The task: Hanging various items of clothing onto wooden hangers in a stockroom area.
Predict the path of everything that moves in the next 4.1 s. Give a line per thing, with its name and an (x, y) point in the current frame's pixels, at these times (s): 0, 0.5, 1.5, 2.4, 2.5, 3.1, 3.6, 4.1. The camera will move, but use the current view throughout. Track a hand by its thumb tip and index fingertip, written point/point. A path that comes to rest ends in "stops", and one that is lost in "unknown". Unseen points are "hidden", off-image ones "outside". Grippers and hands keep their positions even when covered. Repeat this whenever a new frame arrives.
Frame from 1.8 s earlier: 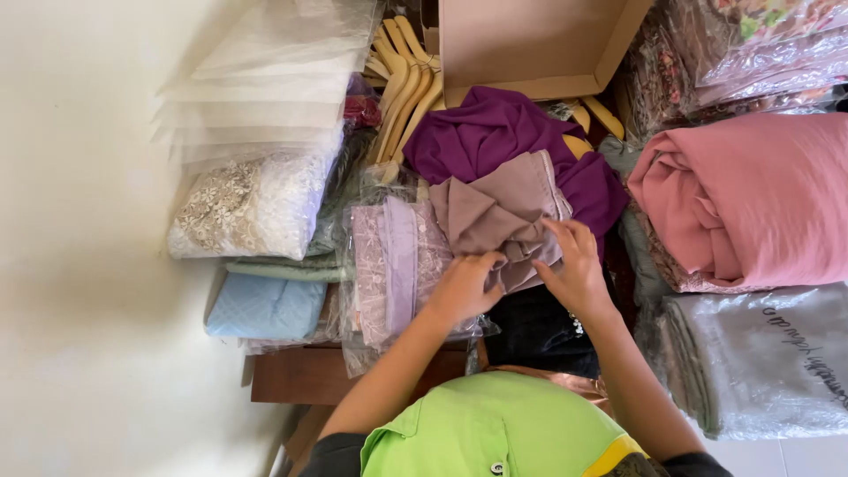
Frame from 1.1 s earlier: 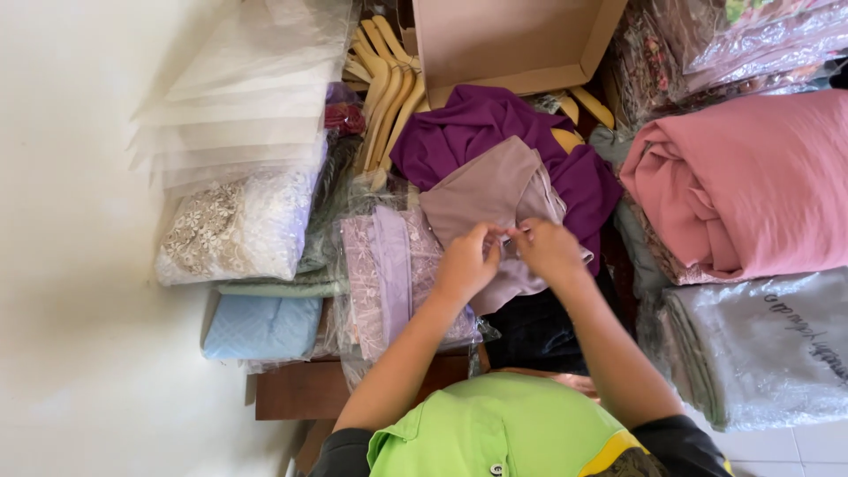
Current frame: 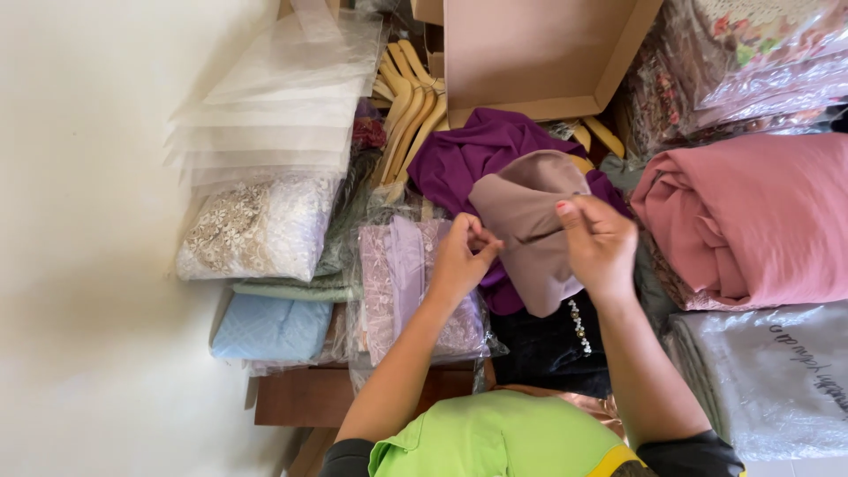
mauve zippered garment: (533, 228) (584, 248) (510, 226) (534, 192) stops
wooden hanger with metal hook: (433, 109) (433, 109) (433, 109) (425, 90) (423, 88) (410, 72) (417, 30) (426, 40)
left hand: (499, 243)/(478, 234) (543, 253)/(542, 233) (432, 228)/(421, 220) (420, 191)/(408, 173) (420, 189)/(409, 169) (418, 183)/(407, 165) (430, 177)/(410, 147) (476, 194)/(456, 172)
right hand: (564, 205)/(563, 206) (583, 190)/(579, 204) (502, 145)/(502, 162) (410, 102)/(422, 84) (410, 99)/(421, 82) (401, 67)/(399, 51) outside (442, 160)/(444, 114)

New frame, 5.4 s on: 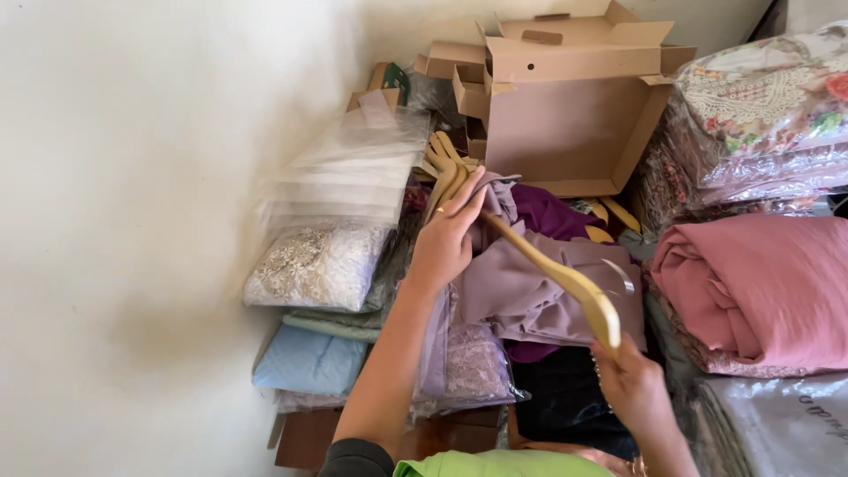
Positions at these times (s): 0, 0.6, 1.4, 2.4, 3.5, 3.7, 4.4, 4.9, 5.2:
mauve zippered garment: (537, 278) (550, 204) (511, 287) (521, 289) (516, 246) (529, 240) (513, 289) (533, 291) (529, 292)
wooden hanger with metal hook: (594, 302) (654, 234) (548, 229) (512, 226) (616, 201) (657, 177) (574, 251) stops
left hand: (460, 232)/(485, 191) (470, 320)/(504, 299) (503, 237)/(497, 216) (467, 236)/(461, 214) (552, 311)/(504, 283) (513, 297)/(507, 277) (461, 337)/(466, 305) (491, 348)/(479, 294) (505, 352)/(483, 295)
right hand: (599, 347)/(605, 340) (611, 274)/(606, 273) (581, 276)/(598, 257) (657, 277)/(656, 269) (609, 281)/(611, 264) (636, 263)/(632, 250) (574, 282)/(585, 270) (505, 349)/(503, 334) (512, 342)/(511, 335)

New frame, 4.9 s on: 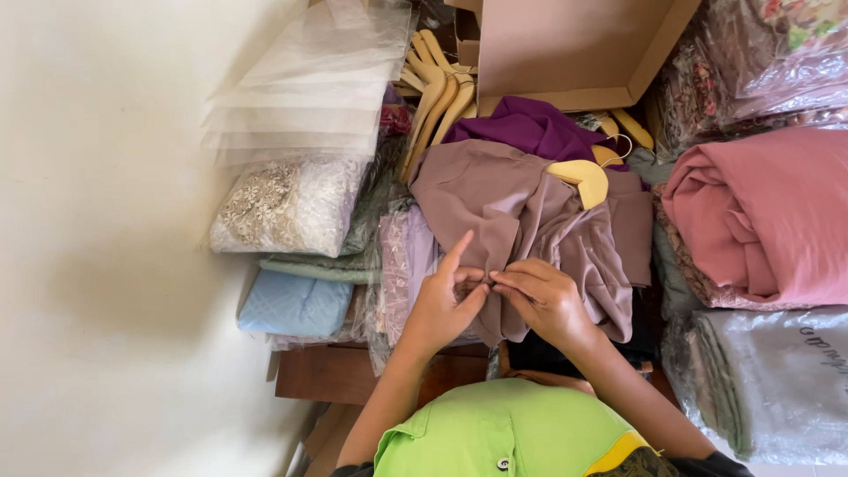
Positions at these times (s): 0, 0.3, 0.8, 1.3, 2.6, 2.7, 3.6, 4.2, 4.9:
mauve zippered garment: (530, 225) (524, 226) (522, 226) (520, 238) (526, 152) (529, 160) (453, 144) stops
wooden hanger with metal hook: (583, 179) (583, 179) (583, 179) (583, 179) (591, 76) (577, 101) (563, 132) stops
black beaded garment: (550, 355) (550, 355) (550, 355) (550, 355) (550, 355) (550, 355) (668, 308) (519, 245) (531, 207)
left hand: (484, 289)/(470, 232) (499, 293)/(474, 232) (497, 312)/(492, 255) (488, 330)/(489, 300) (479, 183)/(449, 137) (504, 212)/(488, 164) (574, 302)/(593, 270) (463, 236)/(460, 227) (441, 193)/(436, 175)
right hand: (499, 291)/(496, 275) (506, 282)/(506, 275) (534, 237)/(537, 231) (557, 204)/(561, 202) (592, 163)/(601, 135) (584, 181)/(595, 155) (649, 278)/(651, 279) (521, 278)/(526, 240) (649, 251)/(652, 238)

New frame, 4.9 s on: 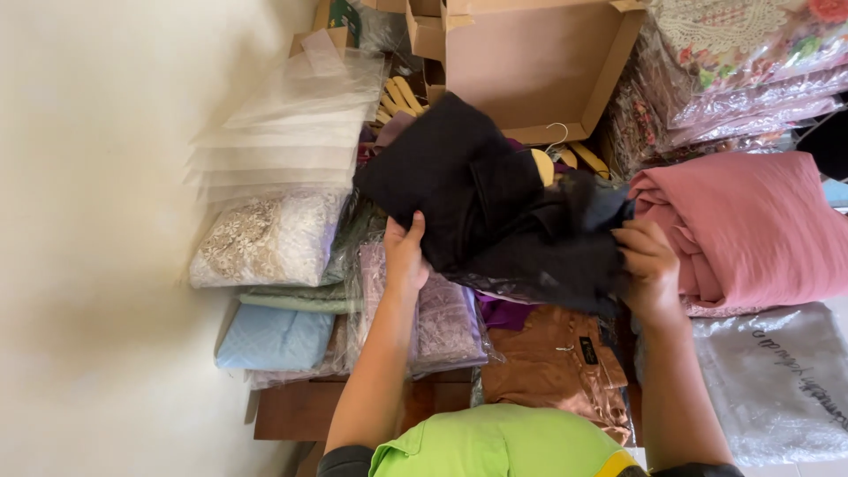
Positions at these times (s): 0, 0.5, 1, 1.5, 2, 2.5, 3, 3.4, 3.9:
black beaded garment: (490, 212) (498, 230) (506, 230) (524, 243) (524, 246) (524, 245) (531, 249) (536, 243) (529, 248)
left hand: (422, 214)/(417, 198) (475, 286)/(482, 274) (495, 279)/(489, 247) (444, 245)/(449, 246) (421, 248)/(437, 267) (445, 262)/(443, 246) (449, 255)/(444, 241) (448, 254)/(445, 242) (434, 247)/(432, 238)
right hand: (613, 264)/(614, 252) (509, 237)/(503, 228) (535, 235)/(547, 227) (451, 265)/(439, 234) (431, 271)/(434, 256) (457, 266)/(452, 261) (459, 257)/(456, 254) (464, 250)/(457, 253) (472, 259)/(472, 252)

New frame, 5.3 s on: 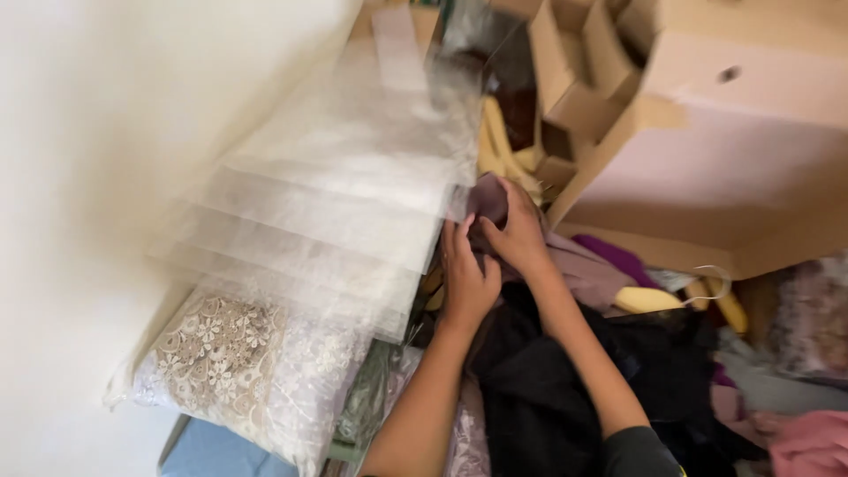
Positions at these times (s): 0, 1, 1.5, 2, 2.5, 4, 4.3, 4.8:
mauve zippered garment: (556, 258) (543, 259) (547, 259) (546, 265) (535, 263) (542, 331) stops
black beaded garment: (570, 391) (570, 391) (570, 391) (570, 391) (570, 391) (603, 457) outside outside
wooden hanger with metal hook: hidden (492, 174) (486, 162) (492, 166) (491, 177) (685, 476) outside outside
left hand: (489, 259)/(468, 220) (472, 269)/(465, 243) (473, 274)/(463, 240) (473, 275)/(464, 244) (471, 276)/(462, 256) (532, 418)/(547, 381) outside outside/(558, 442)
right hand: (486, 218)/(498, 185) (494, 188)/(524, 162) (469, 186)/(506, 131) (462, 180)/(492, 151) (450, 204)/(449, 181) outside/(665, 450) outside outside

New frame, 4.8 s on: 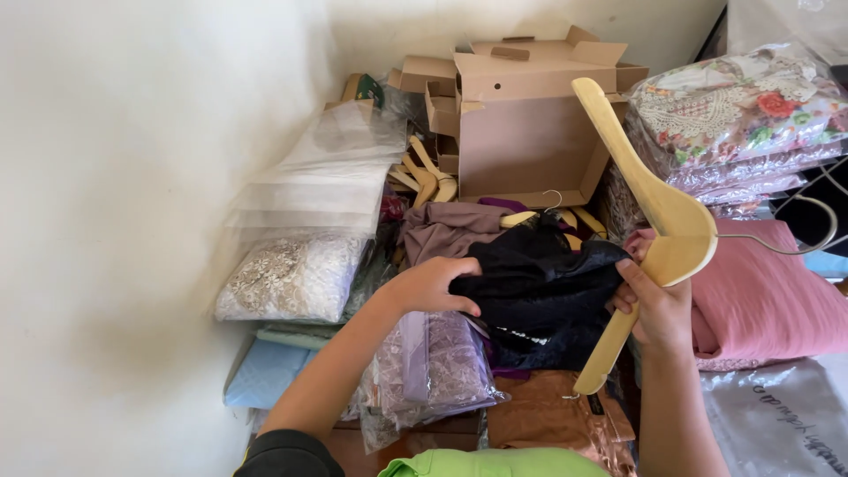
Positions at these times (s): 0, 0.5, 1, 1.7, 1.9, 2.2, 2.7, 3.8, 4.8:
black beaded garment: (543, 291) (528, 300) (514, 299) (493, 203) (494, 231) (484, 254) (499, 253) (550, 243) (510, 286)
wooden hanger with metal hook: (678, 236) (638, 270) (678, 342) (620, 320) (615, 314) (627, 348) (552, 290) (655, 189) (422, 308)
left hand: (477, 312)/(474, 282) (450, 254)/(443, 234) (457, 206)/(442, 196) (421, 187)/(426, 150) (422, 153)/(421, 137) (454, 156)/(435, 154) (522, 191)/(509, 195) (462, 319)/(480, 282) (393, 350)/(385, 323)
right hand: (623, 263)/(643, 256) (608, 287)/(615, 284) (649, 357)/(642, 343) (582, 320)/(586, 313) (581, 325)/(581, 318) (595, 353)/(592, 346) (530, 291)/(536, 289) (626, 193)/(611, 212) (460, 325)/(454, 323)

